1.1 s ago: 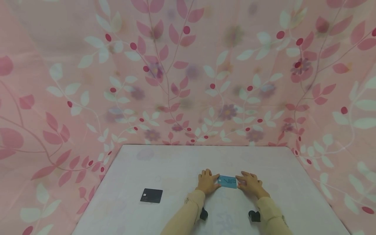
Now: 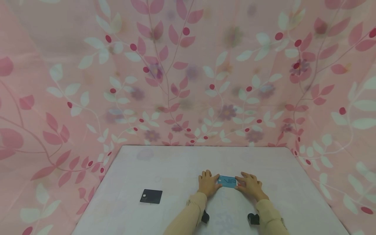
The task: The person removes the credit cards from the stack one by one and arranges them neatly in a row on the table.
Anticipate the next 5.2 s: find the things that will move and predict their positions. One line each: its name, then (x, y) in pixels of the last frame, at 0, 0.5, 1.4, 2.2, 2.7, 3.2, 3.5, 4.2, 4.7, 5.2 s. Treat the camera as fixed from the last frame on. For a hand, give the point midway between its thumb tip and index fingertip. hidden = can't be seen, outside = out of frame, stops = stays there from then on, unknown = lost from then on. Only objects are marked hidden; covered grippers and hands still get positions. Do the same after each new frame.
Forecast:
left hand: (220, 181) (220, 181) (219, 181) (218, 181) (215, 182) (210, 188) (203, 191) (187, 203) (172, 207) (157, 204)

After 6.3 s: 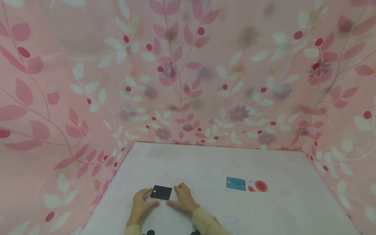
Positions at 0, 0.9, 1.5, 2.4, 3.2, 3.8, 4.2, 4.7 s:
black card: (161, 193) (161, 192) (161, 191) (160, 193) (165, 192) (175, 192) (184, 191) (195, 187)
left hand: (154, 196) (157, 195) (156, 193) (155, 195) (158, 194) (167, 195) (176, 194) (187, 189)
right hand: (169, 196) (165, 195) (166, 195) (161, 197) (166, 195) (179, 194) (189, 193) (201, 189)

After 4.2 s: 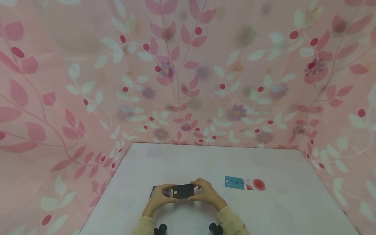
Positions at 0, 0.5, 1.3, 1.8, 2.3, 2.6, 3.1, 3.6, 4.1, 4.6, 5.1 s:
black card: (183, 191) (194, 187) (201, 181) (203, 178) (204, 180) (205, 180) (206, 181) (206, 181) (208, 181) (210, 182) (212, 183)
left hand: (175, 194) (186, 189) (193, 182) (196, 180) (197, 181) (198, 182) (199, 182) (199, 182) (200, 182) (203, 183) (205, 184)
right hand: (187, 193) (199, 189) (207, 183) (208, 180) (209, 181) (210, 183) (212, 183) (213, 183) (215, 183) (217, 184) (219, 185)

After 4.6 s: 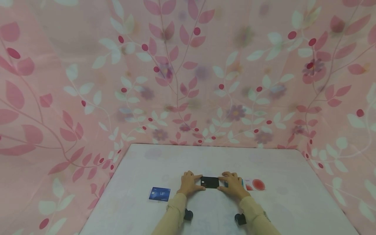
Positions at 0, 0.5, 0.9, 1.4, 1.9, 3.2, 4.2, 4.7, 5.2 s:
left hand: (203, 183) (204, 184) (205, 185) (205, 185) (206, 184) (209, 185) (212, 185) (212, 185) (205, 185)

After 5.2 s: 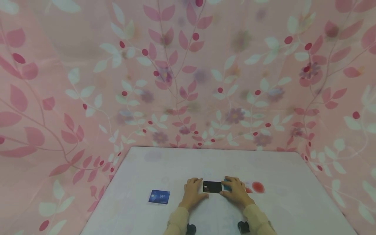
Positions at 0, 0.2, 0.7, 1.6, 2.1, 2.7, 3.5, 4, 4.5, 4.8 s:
left hand: (204, 187) (193, 186) (170, 192) (146, 197) (143, 197) (146, 198) stops
right hand: (220, 188) (219, 187) (204, 193) (170, 202) (163, 198) stops

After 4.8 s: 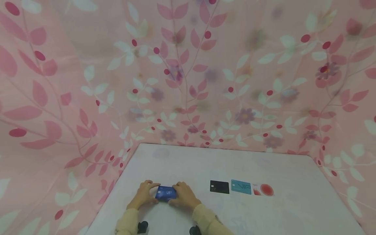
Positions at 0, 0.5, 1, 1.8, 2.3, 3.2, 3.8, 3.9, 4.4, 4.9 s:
dark blue VIP card: (167, 193) (166, 191) (169, 187) (178, 181) (187, 179) (195, 177) (196, 179) stops
left hand: (157, 195) (157, 195) (160, 189) (170, 183) (178, 180) (187, 178) (188, 181) stops
right hand: (169, 196) (170, 194) (174, 189) (183, 183) (191, 180) (199, 180) (200, 182) (199, 182) (200, 182) (202, 183)

